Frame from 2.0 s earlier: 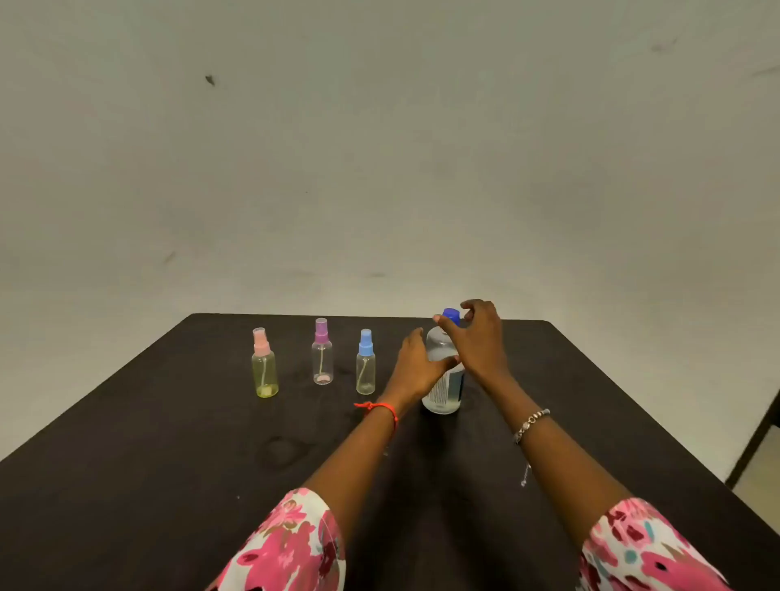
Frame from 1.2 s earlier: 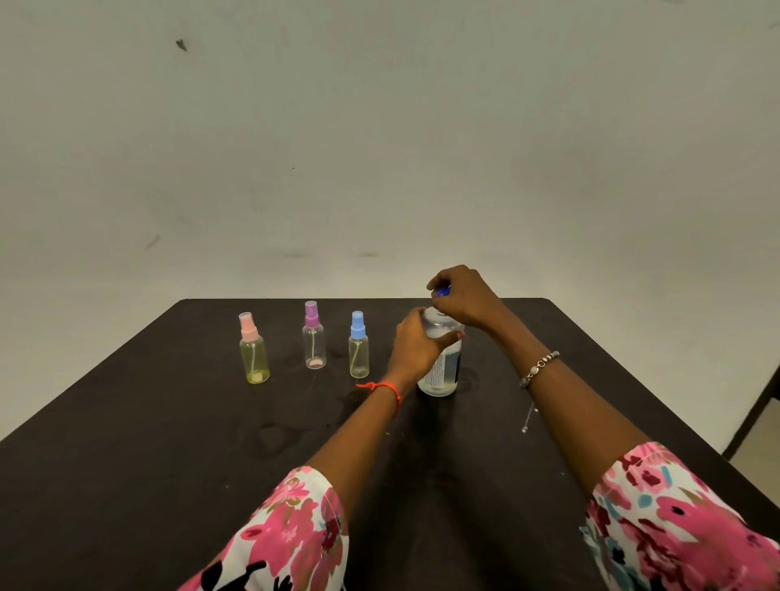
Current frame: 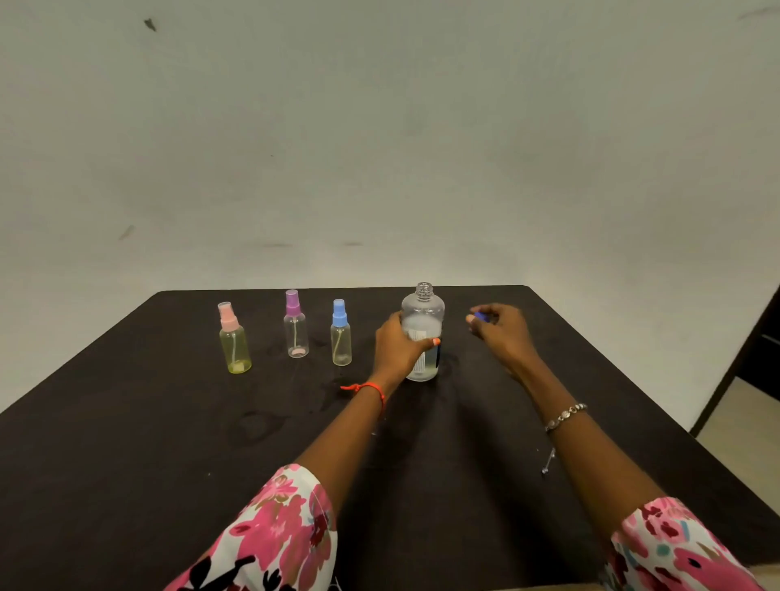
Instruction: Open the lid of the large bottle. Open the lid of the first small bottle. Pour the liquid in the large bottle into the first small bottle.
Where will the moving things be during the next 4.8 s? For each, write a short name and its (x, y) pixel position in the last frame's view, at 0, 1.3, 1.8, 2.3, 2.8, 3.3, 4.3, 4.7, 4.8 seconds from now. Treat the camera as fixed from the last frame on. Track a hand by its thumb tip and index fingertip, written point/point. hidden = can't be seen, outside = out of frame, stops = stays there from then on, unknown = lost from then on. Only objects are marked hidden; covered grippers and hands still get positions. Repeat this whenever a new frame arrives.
dark blue screw cap: (480, 317) (466, 375) stops
small yellowish clear bottle: (341, 345) (341, 346) (335, 336) (340, 347) (334, 349) (333, 352) (315, 351) (330, 348) (333, 347)
light blue spray top with tube: (339, 312) (337, 313) (336, 312) (337, 305) (332, 307) (335, 305) (356, 369) (352, 378) (352, 378)
left hand: (436, 338)/(412, 316) (345, 344)/(315, 323) (334, 338)/(336, 327) (344, 338)/(341, 322) (339, 341)/(337, 327) (346, 348)/(338, 330) (328, 341)/(316, 327) (342, 340)/(330, 327) (345, 340)/(334, 327)
right hand: (467, 319)/(469, 313) (340, 307)/(354, 296) (330, 320)/(341, 324) (323, 316)/(339, 293) (328, 320)/(332, 302) (335, 313)/(328, 305) (346, 370)/(363, 358) (389, 310)/(409, 300) (396, 310)/(440, 291)

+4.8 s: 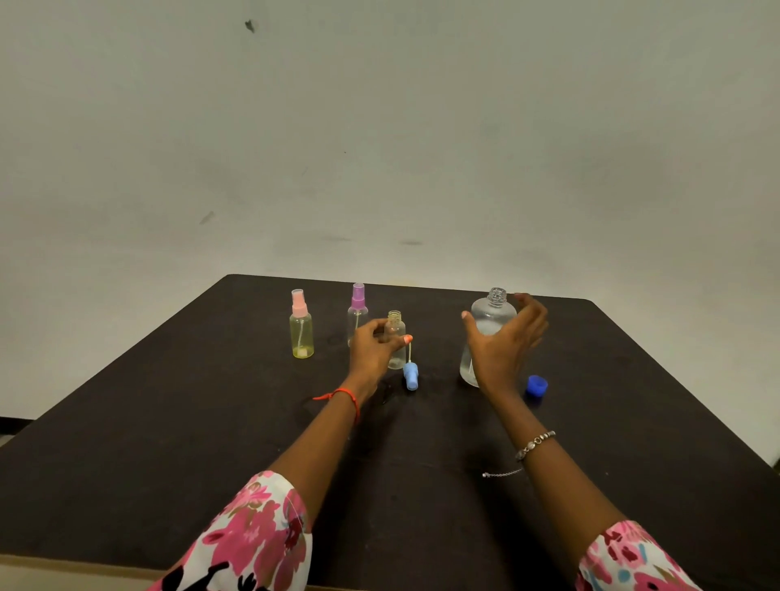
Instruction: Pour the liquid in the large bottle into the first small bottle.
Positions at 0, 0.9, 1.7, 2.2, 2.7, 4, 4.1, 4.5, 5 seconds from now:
large clear labelled bottle: (487, 331) (491, 292) (495, 293) (496, 295) (500, 295) stops
small yellowish clear bottle: (395, 344) (426, 330) (427, 324) (430, 326) (433, 327) stops
left hand: (408, 338)/(397, 323) (440, 329)/(424, 308) (441, 323)/(428, 301) (445, 327)/(431, 304) (448, 328)/(435, 307) stops
right hand: (465, 312)/(511, 297) (464, 312)/(490, 263) (477, 317)/(481, 265) (480, 316)/(481, 266) (487, 317)/(485, 267) stops

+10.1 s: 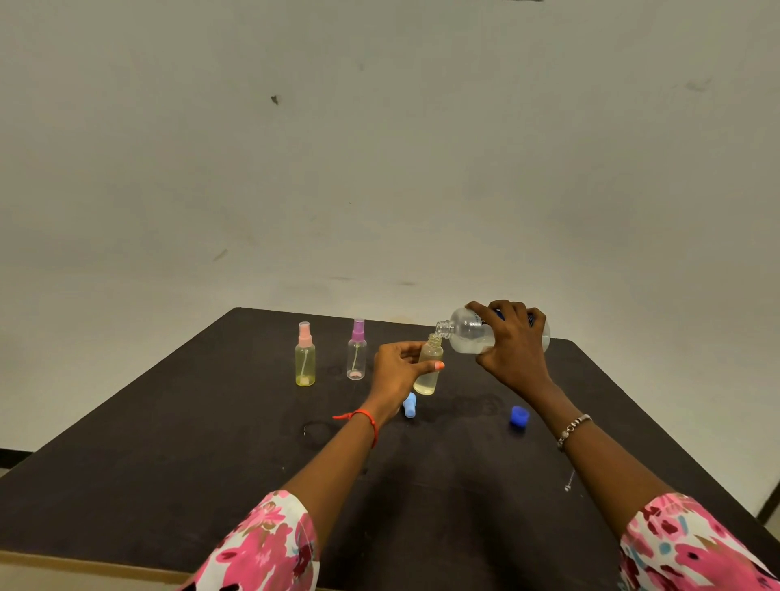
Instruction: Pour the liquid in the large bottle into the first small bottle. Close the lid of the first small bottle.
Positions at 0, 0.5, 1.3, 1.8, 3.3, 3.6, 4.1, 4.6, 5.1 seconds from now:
large clear labelled bottle: (487, 333) (489, 333) (475, 358) (474, 371) (470, 377) stops
small yellowish clear bottle: (429, 367) (431, 369) (419, 371) (415, 370) (405, 365) (411, 364) (415, 361) (417, 367) (418, 368)
light blue spray top with tube: (409, 405) (409, 405) (409, 405) (409, 405) (445, 276) (443, 279) (423, 321) (424, 331) (423, 329)
left hand: (441, 365)/(431, 347) (444, 366)/(432, 347) (432, 369)/(423, 352) (427, 368)/(418, 350) (415, 361)/(402, 341) (422, 360)/(408, 339) (427, 358)/(415, 337) (430, 361)/(417, 342) (429, 363)/(420, 344)
right hand: (482, 352)/(474, 308) (483, 353)/(476, 310) (457, 365)/(477, 335) (461, 378)/(480, 346) (442, 272)/(441, 277) (437, 279)/(440, 280) (415, 322)/(422, 325) (420, 318)/(425, 318) (418, 329)/(420, 319)

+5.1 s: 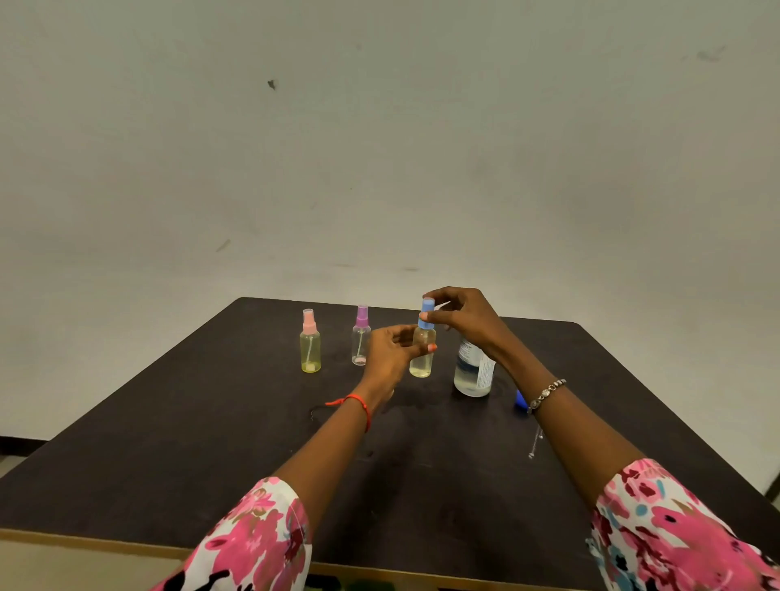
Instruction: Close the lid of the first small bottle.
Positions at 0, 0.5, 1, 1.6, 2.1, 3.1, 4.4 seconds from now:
light blue spray top with tube: (427, 312) (424, 313) (428, 312) (428, 311) (429, 313) (419, 312) (417, 325)
left hand: (434, 346)/(424, 328) (433, 346)/(422, 327) (435, 347)/(425, 327) (437, 345)/(427, 324) (435, 346)/(425, 326) (426, 347)/(417, 328) (394, 370)/(384, 358)
right hand: (422, 312)/(424, 303) (422, 323)/(426, 310) (418, 321)/(424, 313) (427, 320)/(425, 306) (420, 327)/(427, 315) (412, 319)/(418, 319) (401, 332)/(422, 314)

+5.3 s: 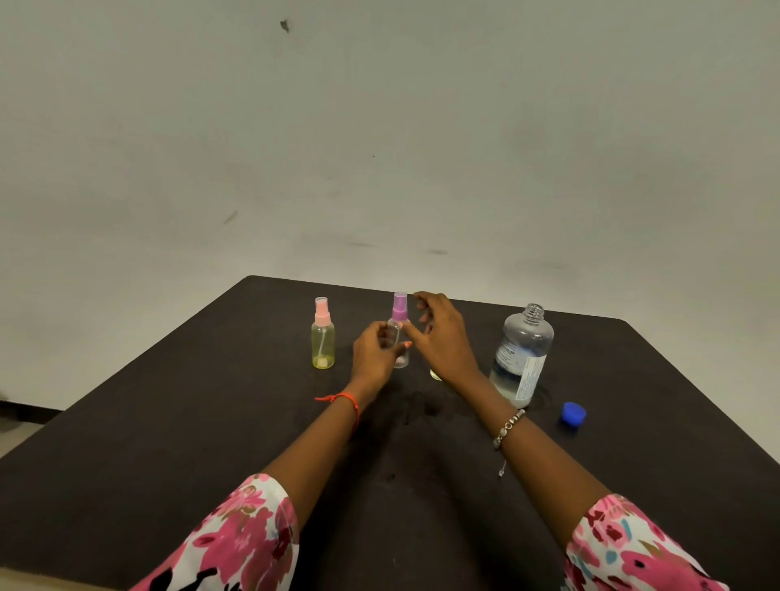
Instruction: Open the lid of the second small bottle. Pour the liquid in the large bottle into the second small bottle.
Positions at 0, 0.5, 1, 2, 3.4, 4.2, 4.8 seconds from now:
large clear labelled bottle: (522, 358) (522, 358) (522, 358) (522, 358) (522, 358) (522, 358) (528, 323)
small colourless clear bottle: (399, 344) (406, 366) (408, 371) (408, 373) (383, 362) (431, 358) (455, 358)
purple spray top with tube: (400, 307) (410, 323) (419, 324) (420, 325) (426, 405) (433, 414) (433, 414)
left hand: (404, 343)/(396, 329) (412, 369)/(405, 347) (415, 374)/(408, 351) (414, 375)/(407, 350) (393, 366)/(383, 348) (441, 361)/(428, 339) (464, 362)/(449, 335)
right hand: (400, 321)/(411, 299) (402, 336)/(402, 327) (404, 338)/(412, 321) (400, 341)/(408, 311) (412, 418)/(425, 397) (498, 340)/(556, 323) (496, 337)/(523, 287)

